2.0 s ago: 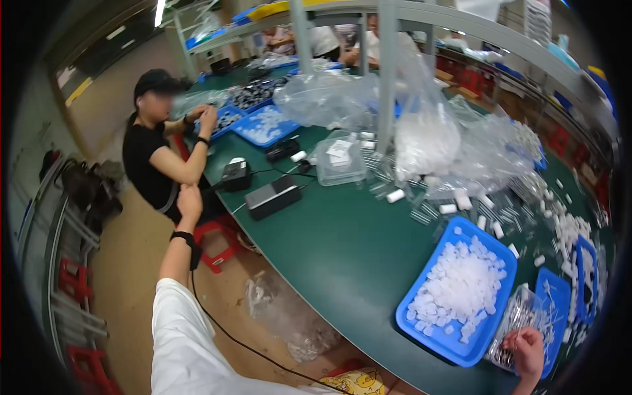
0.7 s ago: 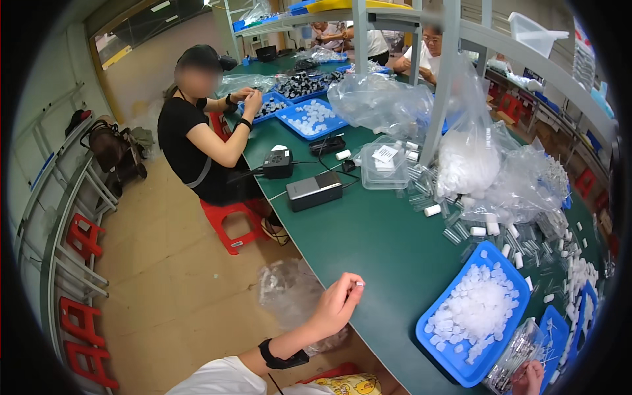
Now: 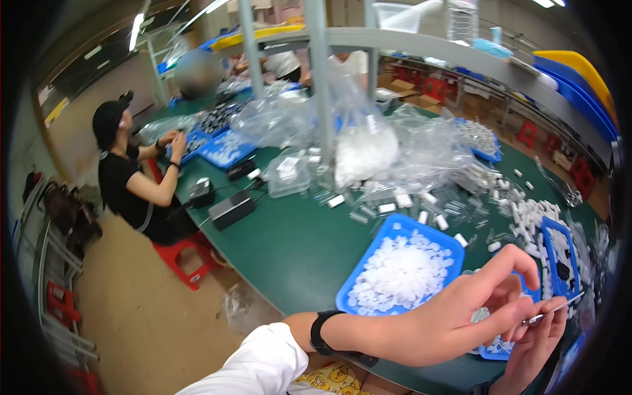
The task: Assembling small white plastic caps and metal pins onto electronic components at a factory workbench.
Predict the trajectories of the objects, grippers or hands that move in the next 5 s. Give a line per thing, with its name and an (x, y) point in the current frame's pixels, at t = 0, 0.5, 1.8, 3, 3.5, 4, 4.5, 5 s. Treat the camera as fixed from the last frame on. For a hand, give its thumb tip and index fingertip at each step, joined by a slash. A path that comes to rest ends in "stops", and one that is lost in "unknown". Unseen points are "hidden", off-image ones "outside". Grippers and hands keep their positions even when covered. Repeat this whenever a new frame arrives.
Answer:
small white plastic cap: (387, 298) (514, 305) (513, 315) (514, 315) (514, 310) stops
thin white rod with metal sleeve and pins: (549, 311) (569, 301) (544, 332) (537, 342) (537, 337) stops
left hand: (516, 302)/(520, 288) (520, 284)/(517, 306) (526, 289)/(512, 305) (527, 292)/(513, 307) (524, 291)/(512, 303) stops
right hand: (546, 305)/(542, 303) (572, 301)/(564, 295) (521, 339)/(540, 336) (519, 327)/(535, 333) (522, 325)/(536, 327) (520, 328)/(531, 329) (521, 328)/(533, 326) (517, 316)/(528, 316)

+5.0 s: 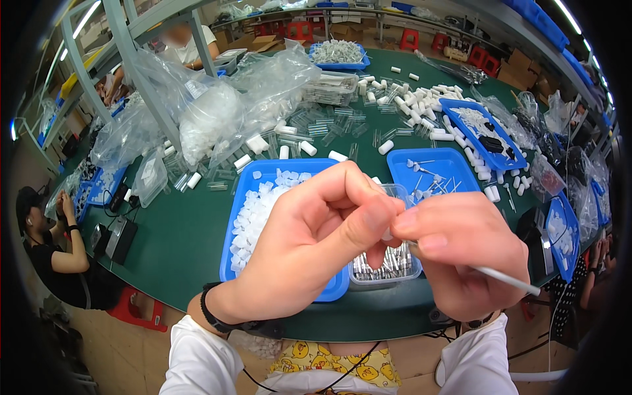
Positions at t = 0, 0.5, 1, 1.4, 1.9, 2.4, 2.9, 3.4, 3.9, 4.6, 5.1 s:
small white plastic cap: (388, 233) (399, 188) (400, 195) (395, 214) (391, 215) (398, 235) (423, 160) hidden hidden hidden hidden
thin white rod with metal sleeve and pins: (474, 267) (434, 166) (428, 169) (429, 181) (433, 183) (452, 194) (428, 131) hidden hidden hidden hidden
small white plastic cap: hidden hidden hidden hidden hidden hidden hidden hidden hidden (352, 228) (350, 245)
thin white rod with metal sleeve and pins: hidden hidden hidden hidden hidden hidden hidden hidden hidden (385, 227) (410, 231)
left hand: (376, 194)/(386, 214) (370, 191)/(384, 166) (390, 207)/(383, 175) (385, 211)/(374, 203) (380, 228)/(381, 204) (387, 240)/(388, 222) (387, 230)/(387, 203) (332, 259)/(329, 247) (302, 244)/(307, 234) (343, 234)/(349, 216) (338, 240)/(349, 233)
right hand: (420, 235)/(432, 237) (438, 174)/(420, 159) (431, 182)/(409, 169) (431, 196)/(411, 175) (429, 204)/(411, 183) (429, 231)/(418, 208) (432, 135)/(418, 136) (418, 203)/(421, 190) (386, 230)/(374, 226) (414, 231)/(412, 222) (408, 243)/(404, 226)

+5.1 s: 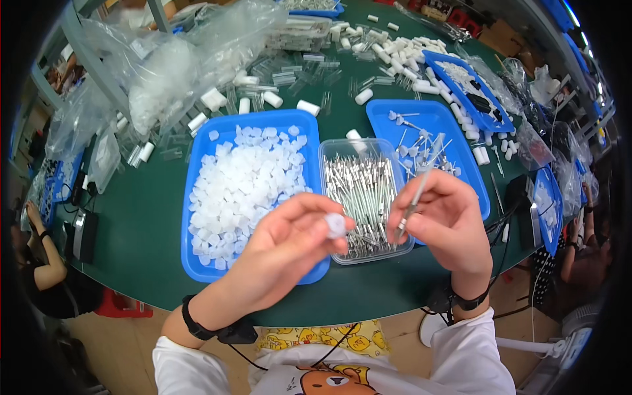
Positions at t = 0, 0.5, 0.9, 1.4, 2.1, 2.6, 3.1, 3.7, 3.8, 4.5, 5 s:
small white plastic cap: (335, 225) (353, 243) (332, 236) (310, 229) (306, 228) (308, 226) (311, 224) (339, 226) (341, 226) stops
thin white rod with metal sleeve and pins: (413, 204) (413, 221) (404, 217) (381, 248) (376, 249) (374, 248) (384, 225) (389, 222) (390, 217) (394, 206) (385, 210)
left hand: (319, 221)/(332, 207) (339, 244)/(355, 229) (341, 241)/(344, 225) (352, 274)/(331, 243) (354, 266)/(328, 240) (350, 267)/(324, 243) (313, 216)/(342, 192) (331, 217)/(347, 200) (333, 218)/(346, 203) (330, 227)/(345, 210) (325, 213)/(351, 211)
right hand: (411, 220)/(405, 197) (395, 236)/(408, 210) (390, 231)/(404, 210) (372, 267)/(390, 237) (371, 274)/(387, 237) (368, 272)/(384, 236) (378, 234)/(394, 211) (385, 220)/(396, 220) (387, 214)/(399, 216) (385, 225)/(395, 203) (373, 230)/(387, 208)

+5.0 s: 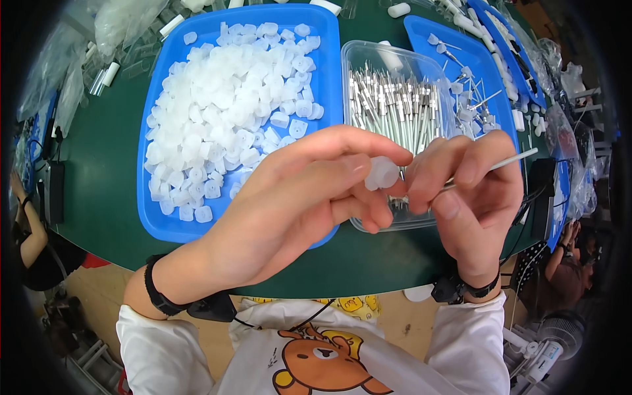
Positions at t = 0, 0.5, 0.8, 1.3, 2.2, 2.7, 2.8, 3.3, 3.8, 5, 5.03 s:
thin white rod with metal sleeve and pins: (472, 173) (472, 187) (475, 196) (469, 179) (474, 185) (475, 180) (476, 179) (471, 178) (471, 178) (478, 197) (479, 194)
left hand: (358, 154)/(395, 155) (364, 155)/(399, 157) (368, 156)/(402, 160) (364, 155)/(401, 160) (373, 162)/(401, 150) (373, 168)/(402, 152) (377, 169)/(402, 152) (367, 151)/(399, 150) (366, 152)/(397, 157) (364, 172)/(390, 161) (363, 174)/(391, 160)
right hand: (447, 206)/(472, 169) (435, 196)/(466, 176) (431, 197)/(463, 182) (436, 194)/(465, 164) (439, 195)/(468, 166) (445, 196)/(470, 162) (445, 197)/(472, 161) (438, 187)/(462, 162) (438, 189)/(460, 167) (432, 197)/(460, 179) (431, 197)/(460, 178)

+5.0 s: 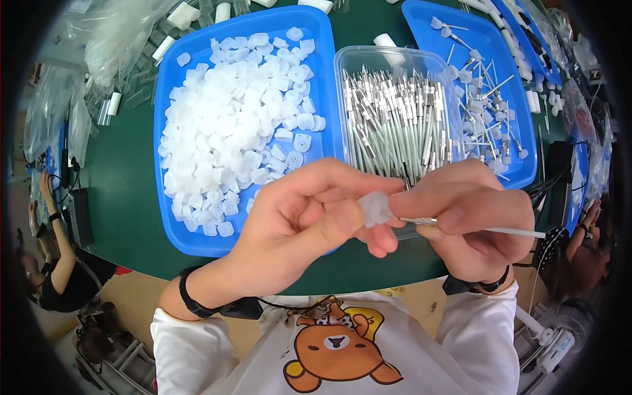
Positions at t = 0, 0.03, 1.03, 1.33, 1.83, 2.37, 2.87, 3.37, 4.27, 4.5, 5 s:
small white plastic cap: (375, 208) (375, 208) (374, 202) (377, 203) (375, 198) (373, 199) (400, 198) (395, 215) (401, 217) (394, 216) (396, 242)
thin white rod with metal sleeve and pins: (469, 227) (470, 224) (456, 205) (460, 209) (454, 215) (436, 230) (446, 166) (437, 174) (427, 172) (425, 173) (437, 197)
left hand: (355, 209)/(386, 185) (354, 209)/(386, 184) (364, 190)/(382, 193) (367, 188)/(382, 192) (363, 190)/(379, 187) (364, 197)/(377, 187) (356, 198)/(368, 169) (374, 229)/(371, 195) (369, 228)/(364, 208) (371, 230)/(359, 205) (385, 250)/(364, 220)
right hand: (425, 222)/(450, 212) (424, 223)/(450, 211) (415, 236)/(436, 206) (419, 243)/(436, 210) (429, 236)/(438, 217) (405, 229)/(417, 215) (438, 175)/(427, 164) (425, 179)/(423, 175) (423, 179)/(423, 180) (420, 179)/(413, 181) (429, 215)/(422, 196)

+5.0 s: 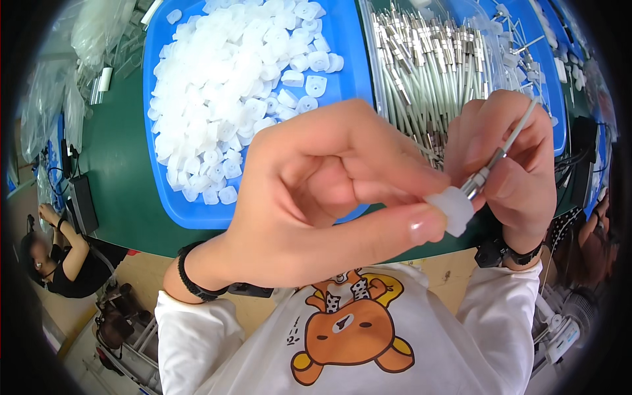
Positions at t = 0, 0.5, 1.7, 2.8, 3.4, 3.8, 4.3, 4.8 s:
small white plastic cap: (451, 209) (429, 194) (301, 216) (376, 374) (366, 377) (371, 370) (378, 391) (376, 387)
thin white rod with metal sleeve and pins: (501, 150) (491, 145) (586, 273) (481, 391) outside outside outside outside
left hand: (439, 221)/(409, 177) (422, 205)/(395, 175) (298, 219)/(296, 185) outside/(365, 326) (366, 392)/(361, 366) (374, 372)/(356, 373) outside/(358, 377) (372, 393)/(335, 377)
right hand: (496, 173)/(476, 149) (461, 180)/(462, 162) (572, 266)/(571, 248) outside/(494, 357) outside outside outside outside

